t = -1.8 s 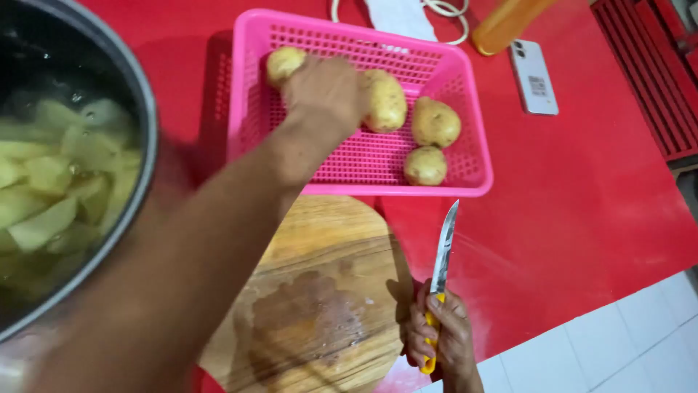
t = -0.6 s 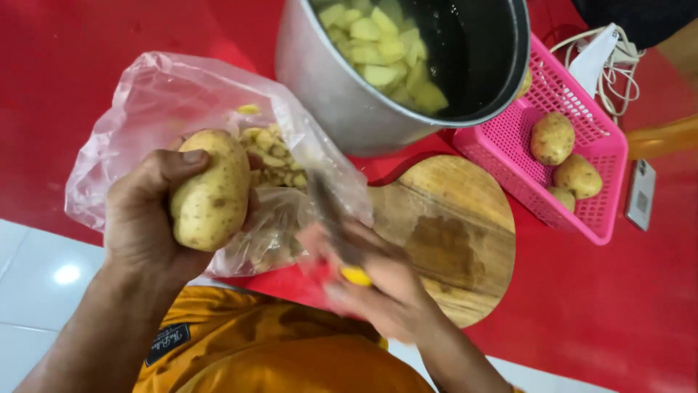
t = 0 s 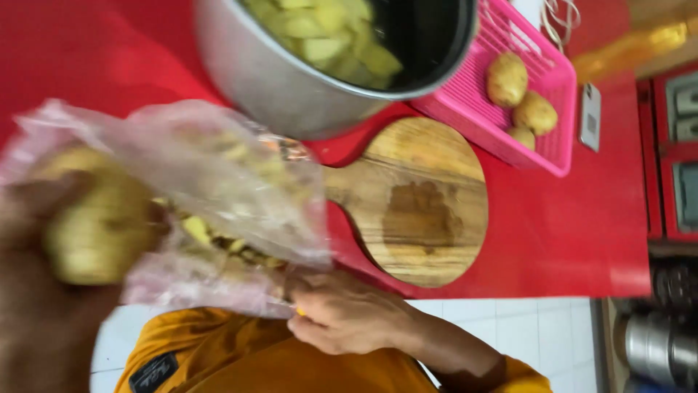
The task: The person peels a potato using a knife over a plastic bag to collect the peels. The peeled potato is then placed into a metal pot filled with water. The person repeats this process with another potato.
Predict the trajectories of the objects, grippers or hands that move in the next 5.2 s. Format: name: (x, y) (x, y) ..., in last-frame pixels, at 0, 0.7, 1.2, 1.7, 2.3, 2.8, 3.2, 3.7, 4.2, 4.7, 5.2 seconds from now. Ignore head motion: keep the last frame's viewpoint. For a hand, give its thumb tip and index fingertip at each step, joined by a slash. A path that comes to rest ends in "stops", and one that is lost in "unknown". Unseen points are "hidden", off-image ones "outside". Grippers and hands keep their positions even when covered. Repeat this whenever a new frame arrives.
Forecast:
large potato: (98, 216) (196, 256) (422, 218) (466, 242) (467, 245) (438, 274) (268, 312) (320, 187) (199, 241) (206, 244) (192, 245)
knife with yellow handle: (292, 293) (432, 188) (466, 234) (501, 241) (498, 244) (499, 262) (332, 248) (384, 166) (325, 248) (248, 295) (246, 289)
clear plastic bag of peels: (180, 207) (194, 209) (194, 209) (204, 212) (210, 194) (187, 199) (156, 198) (167, 211) stops
left hand: (82, 181)/(95, 160) (208, 247)/(204, 186) (470, 237)/(448, 180) (304, 163)/(299, 171) (312, 165)/(309, 163) (184, 213)/(197, 217) (156, 227)/(149, 237) (200, 233)/(186, 196) (146, 211)/(168, 194) (168, 225)/(201, 223) (161, 233)/(181, 228)
right hand: (292, 320)/(260, 278) (407, 199)/(408, 186) (433, 282)/(416, 197) (492, 262)/(452, 208) (495, 264)/(451, 213) (456, 296)/(422, 224) (319, 284)/(229, 295) (317, 218)/(329, 161) (302, 273)/(291, 226) (255, 319)/(261, 241) (254, 307)/(260, 241)

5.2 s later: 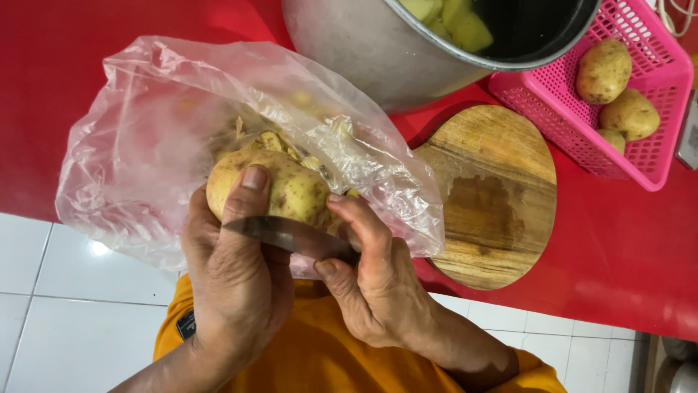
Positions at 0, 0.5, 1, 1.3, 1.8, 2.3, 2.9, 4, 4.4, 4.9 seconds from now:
large potato: (273, 192) (273, 201) (264, 184) (265, 192) (267, 207) (273, 184) (261, 182) (276, 185) (282, 186) (264, 179)
knife with yellow handle: (318, 245) (322, 216) (322, 242) (319, 230) (346, 181) (336, 166) (321, 230) (306, 214) (323, 190) (325, 220)
left hand: (249, 174)/(262, 174) (254, 175)/(276, 187) (248, 159)/(278, 163) (246, 168)/(246, 174) (245, 175)/(270, 175) (258, 150)/(256, 149) (217, 125)/(246, 132) (227, 154)/(255, 147) (242, 145)/(265, 134) (224, 131)/(242, 135)
right hand: (325, 263)/(337, 199) (330, 241)/(329, 196) (330, 260)/(332, 192) (321, 249)/(327, 195) (348, 188)/(343, 167) (301, 231)/(326, 143) (338, 247)/(330, 188) (317, 234)/(320, 182) (334, 213)/(323, 190) (334, 237)/(326, 180)

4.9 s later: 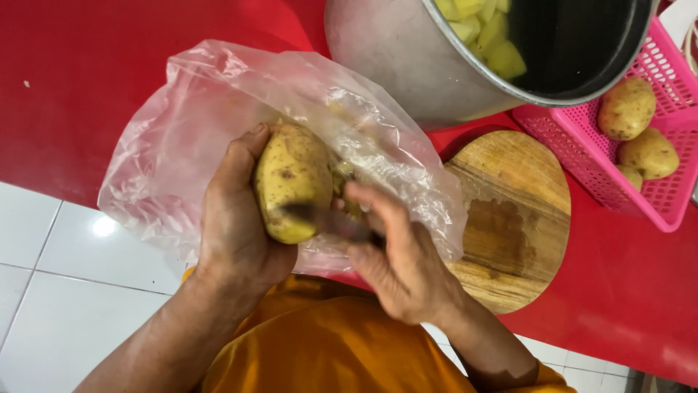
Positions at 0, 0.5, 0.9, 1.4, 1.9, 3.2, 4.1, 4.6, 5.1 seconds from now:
large potato: (293, 181) (297, 177) (293, 178) (288, 182) (297, 185) (297, 199) (279, 197) (241, 138) (292, 182)
knife with yellow handle: (351, 227) (326, 247) (316, 228) (330, 221) (324, 209) (335, 195) (324, 163) (377, 152) (331, 269)
clear plastic bag of peels: (278, 158) (278, 158) (278, 158) (278, 158) (278, 158) (278, 158) (278, 158) (297, 150) (280, 163)
left hand: (262, 130)/(278, 136) (263, 135)/(290, 131) (257, 138)/(283, 129) (251, 136)/(275, 128) (265, 141)/(289, 130) (290, 151)/(308, 147) (286, 145)/(305, 157) (201, 65)/(216, 87) (250, 130)/(281, 131)
right hand: (359, 245)/(355, 188) (335, 266)/(337, 212) (324, 248)/(329, 207) (330, 239)/(327, 178) (329, 231)/(332, 190) (346, 207)/(333, 157) (339, 183)/(328, 168) (385, 181)/(333, 143) (338, 286)/(353, 225)

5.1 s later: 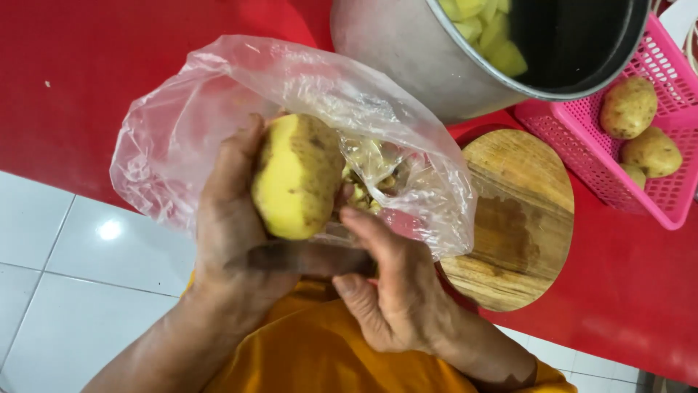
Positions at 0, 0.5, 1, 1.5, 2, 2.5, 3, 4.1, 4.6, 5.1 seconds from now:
large potato: (297, 176) (302, 178) (307, 183) (309, 186) (298, 179) (293, 174) (300, 175) (305, 184) (303, 192) (304, 195)
knife with yellow handle: (336, 260) (369, 228) (331, 252) (349, 224) (328, 229) (356, 181) (341, 242) (341, 217) (342, 203) (345, 213)
left hand: (257, 124)/(286, 126) (260, 132)/(276, 114) (262, 154)/(301, 122) (261, 154)/(292, 124) (253, 152)/(281, 122) (256, 134)/(277, 131) (256, 135)/(281, 122) (268, 146)/(294, 132) (268, 154)/(293, 134) (275, 154)/(299, 143)
right hand: (343, 276)/(356, 216) (373, 244)/(375, 187) (343, 273)/(341, 221) (360, 251)/(346, 207) (338, 249)/(339, 204) (363, 210)/(368, 148) (342, 260)/(349, 201) (343, 239)/(344, 194) (353, 223)/(342, 179) (349, 232)/(341, 179)

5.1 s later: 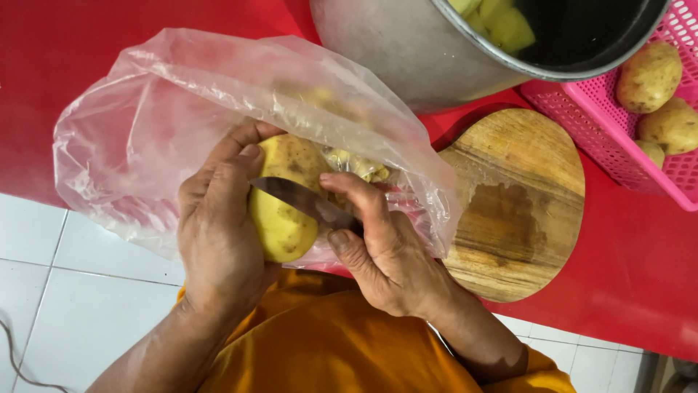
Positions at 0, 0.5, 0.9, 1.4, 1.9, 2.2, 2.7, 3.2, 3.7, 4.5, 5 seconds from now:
large potato: (287, 198) (289, 216) (281, 230) (285, 231) (274, 195) (269, 188) (266, 175) (266, 162) (263, 169) (279, 197) (288, 198)
knife with yellow handle: (333, 215) (337, 209) (334, 215) (334, 202) (331, 134) (327, 185) (332, 207) (302, 232) (309, 218) (323, 214) (330, 202)
clear plastic bag of peels: (254, 148) (254, 148) (254, 148) (254, 148) (279, 150) (266, 153) stops
left hand: (251, 155)/(278, 141) (263, 171)/(305, 164) (261, 196)/(307, 168) (279, 187)/(306, 187) (245, 146)/(289, 134) (222, 148)/(260, 119) (211, 141)/(245, 112) (227, 150)/(231, 123) (197, 141)/(231, 107) (228, 161)/(272, 128) (249, 157)/(293, 134)
right hand: (337, 237)/(328, 177) (341, 227)/(332, 178) (341, 232)/(332, 186) (341, 216)/(329, 185) (342, 154)/(359, 87) (340, 211)/(340, 152) (342, 228)/(331, 168) (316, 249)/(321, 186) (318, 240)/(325, 167) (327, 236)/(326, 168) (340, 226)/(339, 178)

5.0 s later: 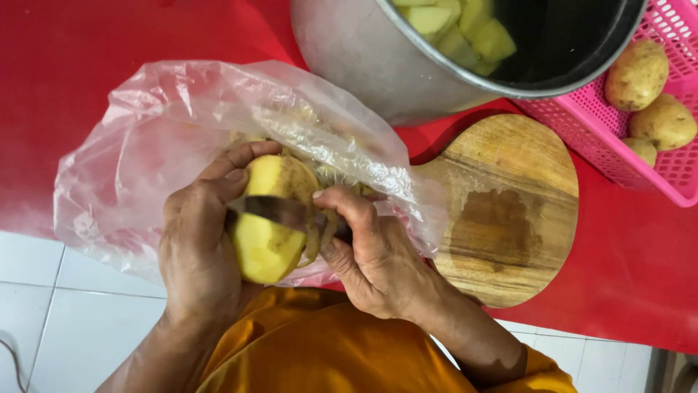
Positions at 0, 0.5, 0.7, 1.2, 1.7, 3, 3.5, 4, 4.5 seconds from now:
large potato: (274, 218) (258, 211) (243, 194) (242, 220) (288, 244) (280, 239) (290, 242) (295, 248) (292, 250)
knife with yellow handle: (316, 219) (310, 199) (305, 211) (302, 226) (331, 201) (319, 260) (328, 256) (320, 240) (327, 239)
left hand: (232, 181)/(276, 153) (227, 161)/(276, 146) (225, 148)/(227, 178) (224, 172)/(272, 169) (274, 205)/(307, 190) (208, 228)/(262, 161) (206, 232)/(273, 162) (199, 230)/(289, 171) (186, 229)/(287, 175)
right hand: (327, 243)/(325, 195) (328, 218)/(313, 157) (320, 229)/(303, 158) (316, 239)/(302, 174) (336, 216)/(330, 193) (327, 277)/(325, 209) (339, 275)/(329, 200) (339, 260)/(333, 212) (340, 261)/(325, 201)

